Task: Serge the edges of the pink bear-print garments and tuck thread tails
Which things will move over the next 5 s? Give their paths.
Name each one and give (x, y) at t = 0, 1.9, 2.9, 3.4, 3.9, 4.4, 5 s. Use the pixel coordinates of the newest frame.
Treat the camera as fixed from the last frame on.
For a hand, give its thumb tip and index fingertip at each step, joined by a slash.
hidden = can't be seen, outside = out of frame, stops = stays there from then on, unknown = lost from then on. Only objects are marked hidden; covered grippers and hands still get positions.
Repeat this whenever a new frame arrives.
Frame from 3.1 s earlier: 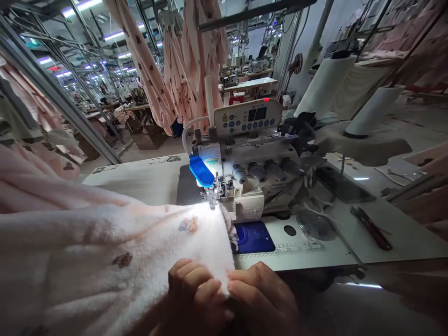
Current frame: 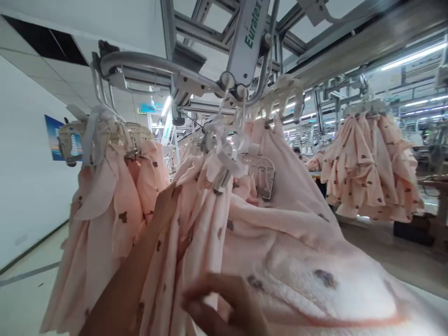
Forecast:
pink bear-print garment: (193, 238) hidden (131, 286) (250, 326) (264, 319) (280, 313) (293, 321)

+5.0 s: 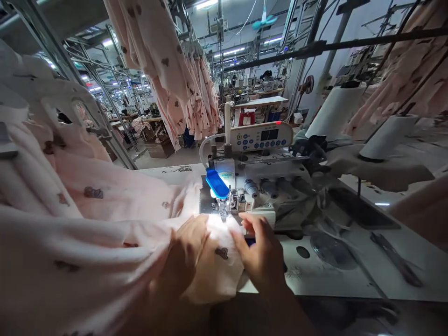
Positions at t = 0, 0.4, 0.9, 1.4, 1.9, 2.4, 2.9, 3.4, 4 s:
pink bear-print garment: (98, 261) (111, 261) (123, 248) (119, 246) (130, 253) (131, 255) (129, 253) (133, 250) (120, 239)
left hand: (206, 234)/(213, 226) (225, 255)/(215, 274) (210, 220)/(206, 230) (212, 212)/(208, 217) (219, 268)/(232, 264) (227, 295)/(235, 286) (230, 294)/(231, 288) (214, 255)/(224, 242) (209, 215)/(220, 204)
right hand: (227, 233)/(232, 220) (242, 250)/(241, 265) (231, 235)/(232, 231) (231, 225)/(231, 213) (227, 255)/(226, 240) (234, 292)/(240, 317) (247, 285)/(239, 271) (242, 262)/(229, 260) (237, 224)/(230, 222)

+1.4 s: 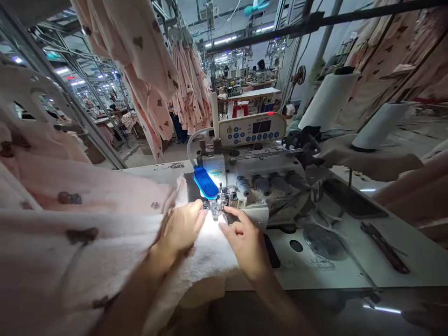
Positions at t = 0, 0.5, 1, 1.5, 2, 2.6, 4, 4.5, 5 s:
pink bear-print garment: (94, 261) (107, 268) (109, 271) (107, 269) (112, 265) (97, 253) outside hidden hidden
left hand: (203, 213)/(199, 218) (211, 274)/(223, 270) (218, 305)/(226, 295) (222, 301)/(223, 296) (205, 259)/(216, 245) (200, 216)/(211, 204) (132, 199)/(120, 184) unknown
right hand: (222, 226)/(223, 212) (219, 258)/(219, 241) (226, 298)/(234, 323) (239, 293)/(231, 277) (234, 266)/(220, 265) (229, 225)/(221, 223) unknown

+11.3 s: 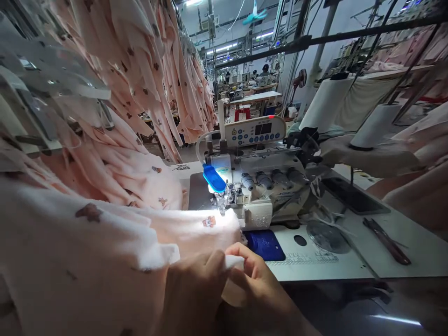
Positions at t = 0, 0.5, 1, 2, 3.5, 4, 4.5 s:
pink bear-print garment: (105, 261) (114, 243) (122, 240) (109, 240) (123, 254) (131, 246) (122, 239)
left hand: (211, 256)/(211, 273) (210, 212)/(206, 221) (210, 212)/(209, 220) (220, 222)/(219, 217) (222, 281)/(230, 273) (207, 244)/(222, 229) (206, 217)/(216, 202)
right hand: (238, 271)/(227, 268) (231, 228)/(233, 230) (234, 230)/(222, 221) (232, 238)/(235, 216) (245, 279)/(234, 286) (244, 244)/(232, 243) (233, 213)/(229, 215)

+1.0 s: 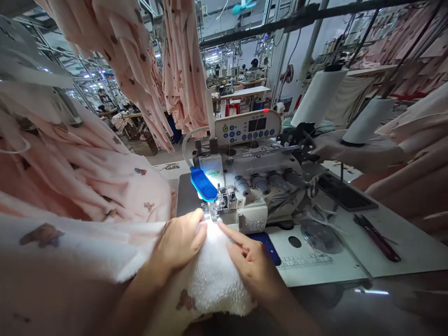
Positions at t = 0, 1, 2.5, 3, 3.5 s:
pink bear-print garment: (91, 266) (72, 268) (90, 286) (101, 274) (91, 264)
left hand: (201, 220)/(199, 228) (212, 232)/(211, 225) (215, 304)/(224, 293) (197, 259)/(214, 241) (196, 224)/(208, 207)
right hand: (227, 240)/(214, 227) (225, 250)/(228, 222) (241, 303)/(229, 314) (239, 258)/(226, 258) (226, 221)/(221, 222)

